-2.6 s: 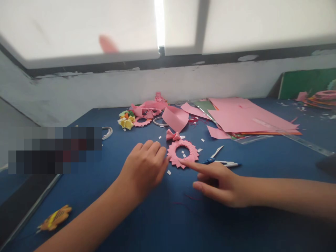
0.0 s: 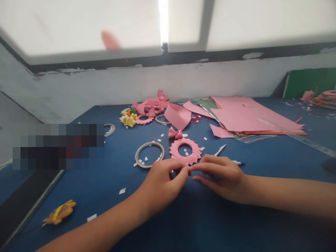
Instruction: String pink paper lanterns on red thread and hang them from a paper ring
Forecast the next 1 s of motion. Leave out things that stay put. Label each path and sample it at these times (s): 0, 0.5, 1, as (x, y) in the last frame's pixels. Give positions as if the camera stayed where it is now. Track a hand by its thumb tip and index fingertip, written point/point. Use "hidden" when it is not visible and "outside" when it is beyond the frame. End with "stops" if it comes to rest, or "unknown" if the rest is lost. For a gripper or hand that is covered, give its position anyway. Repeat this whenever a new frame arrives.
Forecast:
left hand: (189, 168)/(190, 183) (194, 176)/(199, 172) (190, 172)/(194, 176)
right hand: (197, 177)/(189, 172) (201, 171)/(197, 172) (199, 173)/(194, 170)

